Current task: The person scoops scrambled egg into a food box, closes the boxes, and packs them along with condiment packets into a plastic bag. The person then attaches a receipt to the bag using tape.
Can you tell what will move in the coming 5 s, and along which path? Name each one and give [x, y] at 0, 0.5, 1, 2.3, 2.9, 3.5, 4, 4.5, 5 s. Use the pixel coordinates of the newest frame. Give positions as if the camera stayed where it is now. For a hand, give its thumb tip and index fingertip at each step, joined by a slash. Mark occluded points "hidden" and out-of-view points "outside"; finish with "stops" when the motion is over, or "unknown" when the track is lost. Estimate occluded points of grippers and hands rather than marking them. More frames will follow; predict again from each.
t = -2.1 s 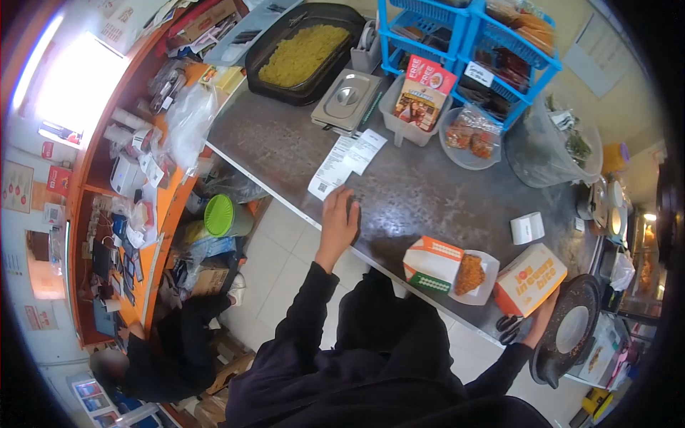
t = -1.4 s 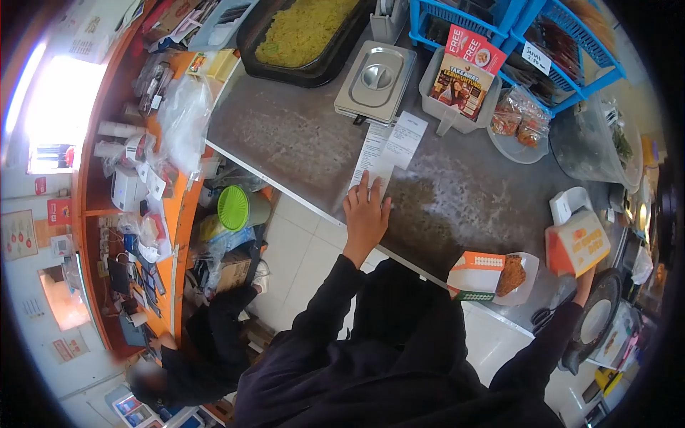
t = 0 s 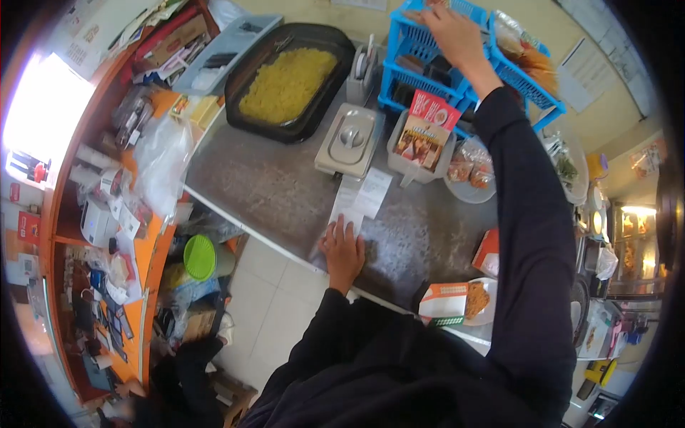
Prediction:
large yellow and white food box: [487, 254] [487, 254] [487, 254] [508, 262] [509, 257] [428, 279] [268, 213] [265, 185] [265, 185]
left hand: [360, 238]/[350, 224] [357, 238]/[351, 225] [356, 238]/[352, 225] [360, 241]/[357, 229] [488, 255]/[482, 250] [397, 294]/[390, 284] [240, 215]/[239, 209] [220, 106]/[226, 106] [226, 101]/[227, 91]
right hand: [432, 26]/[423, 13] [427, 19]/[421, 9] [483, 3]/outside [529, 259]/[528, 254] [522, 273]/[524, 269] [481, 297]/[480, 296] [301, 232]/[306, 225] [312, 110]/[325, 117] [323, 113]/[342, 101]

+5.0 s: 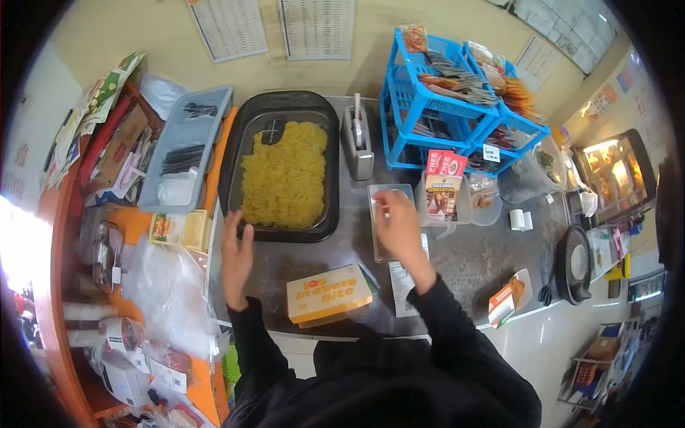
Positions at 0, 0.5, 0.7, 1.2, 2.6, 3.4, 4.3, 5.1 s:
large yellow and white food box: [329, 295] [332, 295] [331, 296] [332, 300] [332, 300] [328, 302] [322, 302] [330, 313]
steel pan lid: [391, 209] [437, 193] [450, 198] [451, 211] stops
black scoop: hidden [399, 238] [399, 238] [400, 235] [404, 235] [405, 273] [356, 274] [391, 234]
left hand: [250, 227]/[239, 212] [358, 321]/[350, 291] [364, 317]/[358, 294] [388, 287]/[386, 274] [399, 292]/[411, 292] [308, 305]/[304, 283] [297, 318]/[293, 283] [294, 319]/[285, 291]
right hand: [373, 212]/[385, 192] [438, 201]/[442, 189] [451, 197]/[454, 188] [405, 262]/[402, 252] [420, 235]/[414, 233] [430, 285]/[420, 278] [367, 294]/[364, 286] [415, 250]/[413, 241]

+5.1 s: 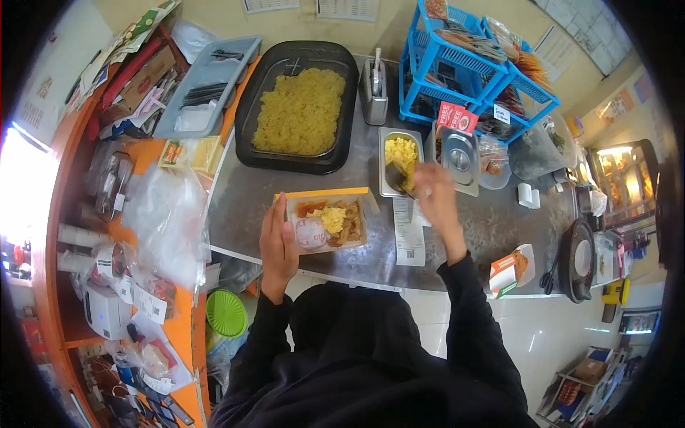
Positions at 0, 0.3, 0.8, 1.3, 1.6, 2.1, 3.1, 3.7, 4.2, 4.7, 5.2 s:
large yellow and white food box: [324, 221] [327, 223] [328, 223] [322, 226] [325, 225] [326, 224] [328, 222] [313, 207] stops
small orange, white and green food box: [511, 271] [511, 271] [511, 271] [511, 271] [511, 271] [511, 271] [511, 271] [508, 271] [494, 278] [486, 261] [475, 261]
steel pan lid: [459, 159] [456, 158] [400, 155] [406, 159] stops
left hand: [286, 223]/[282, 196] [288, 223]/[284, 199] [284, 240]/[290, 231] [298, 230]/[288, 217] [297, 222]/[291, 220] [296, 217]/[289, 228] [316, 248]/[325, 229] [485, 288]/[503, 282] [499, 281]/[500, 267] [496, 252]/[494, 243] [478, 253]/[466, 251]
right hand: [419, 180]/[418, 172] [457, 154]/[463, 148] [407, 153]/[403, 143] [343, 225]/[361, 203] [350, 218]/[368, 204] [357, 212]/[366, 205] [383, 250]/[384, 236] [499, 296]/[497, 286] [506, 297]/[518, 292] [509, 270]/[511, 266] [497, 267]/[493, 269]

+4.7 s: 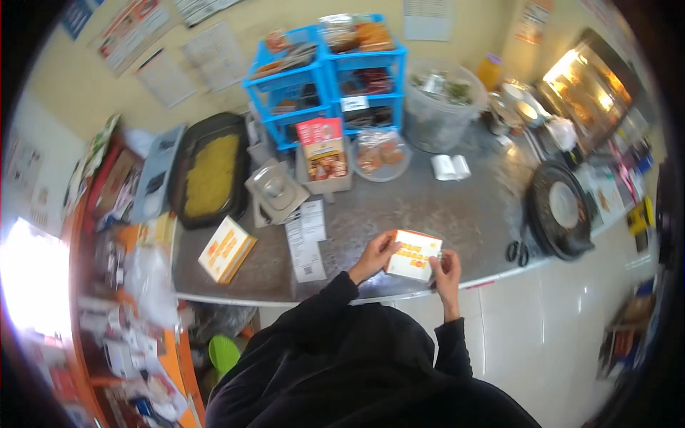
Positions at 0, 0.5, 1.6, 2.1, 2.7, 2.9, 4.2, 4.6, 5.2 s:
small orange, white and green food box: [414, 256] [401, 258] [301, 300] [294, 294] [289, 276] [290, 278] [309, 296] [313, 294] [311, 286]
short white printed label: [312, 220] [312, 220] [312, 220] [312, 220] [312, 231] [305, 245] [311, 254] [304, 247] [283, 237]
left hand: [400, 244]/[400, 235] [389, 251]/[379, 252] [274, 297]/[291, 282] [279, 282]/[283, 280] [272, 264]/[290, 252] [264, 260]/[299, 245] [289, 284]/[317, 265] [296, 279]/[316, 259] [308, 289]/[297, 247]
right hand: [432, 258]/[437, 253] [412, 260]/[417, 262] [308, 288]/[304, 268] [304, 264]/[304, 261] [314, 243]/[319, 224] [313, 259]/[315, 241] [330, 278]/[325, 277] [333, 269]/[329, 269] [303, 263]/[310, 244]

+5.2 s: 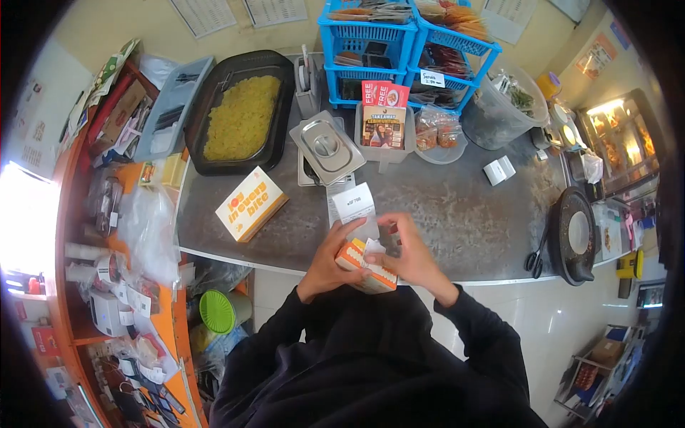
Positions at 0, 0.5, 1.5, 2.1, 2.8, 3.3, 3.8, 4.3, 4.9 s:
large yellow and white food box: [252, 204] [252, 204] [252, 204] [252, 204] [252, 202] [255, 200] [257, 198] [238, 206] [238, 206]
small orange, white and green food box: [366, 266] [387, 247] [392, 216] [392, 216] [392, 216] [392, 216] [381, 226] [252, 201] [258, 188]
short white printed label: [356, 210] [353, 203] [360, 244] [398, 211] [257, 218] [249, 216] [240, 213] hidden hidden
left hand: [369, 271]/[363, 222] [371, 242]/[365, 214] [370, 237]/[353, 217] [357, 195]/[354, 189] [253, 226]/[247, 210] [264, 218]/[252, 203] [243, 219]/[225, 192] [164, 235]/[157, 233] [137, 242]/[137, 241]
right hand: [374, 243]/[382, 222] [396, 236]/[393, 231] [381, 245]/[376, 234] [414, 219]/[416, 210] [267, 215]/[274, 219] [319, 219]/[338, 202] [386, 256]/[387, 207] [258, 229]/[236, 191] [148, 232]/[143, 236]

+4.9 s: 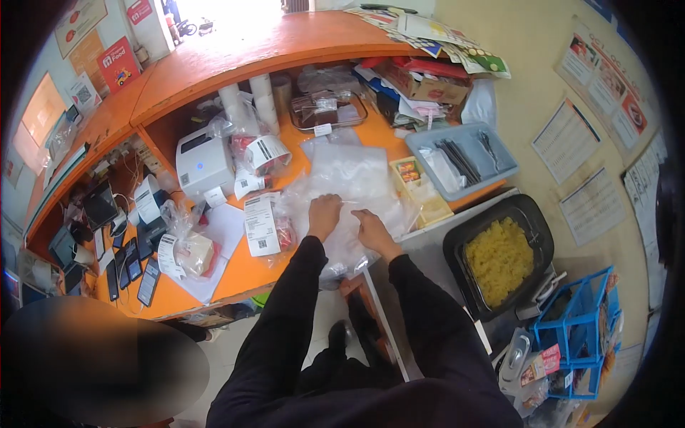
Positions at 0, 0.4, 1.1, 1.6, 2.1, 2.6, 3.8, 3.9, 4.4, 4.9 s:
clear plastic bag: [348, 219] [350, 213] [374, 207] [332, 223] [342, 284] [357, 311] outside outside [424, 423] outside
left hand: [340, 203]/[339, 201] [338, 187]/[338, 181] [356, 205]/[354, 194] [238, 247]/[277, 213] [330, 285]/[338, 281] [353, 285]/[362, 289] outside/[443, 425] outside [422, 393]/[425, 388] outside
right hand: [365, 221]/[354, 213] [361, 219]/[358, 213] [398, 146]/[394, 141] [424, 161]/[424, 163] [391, 252]/[398, 239] [370, 303]/[371, 287] outside outside outside outside/[499, 425]

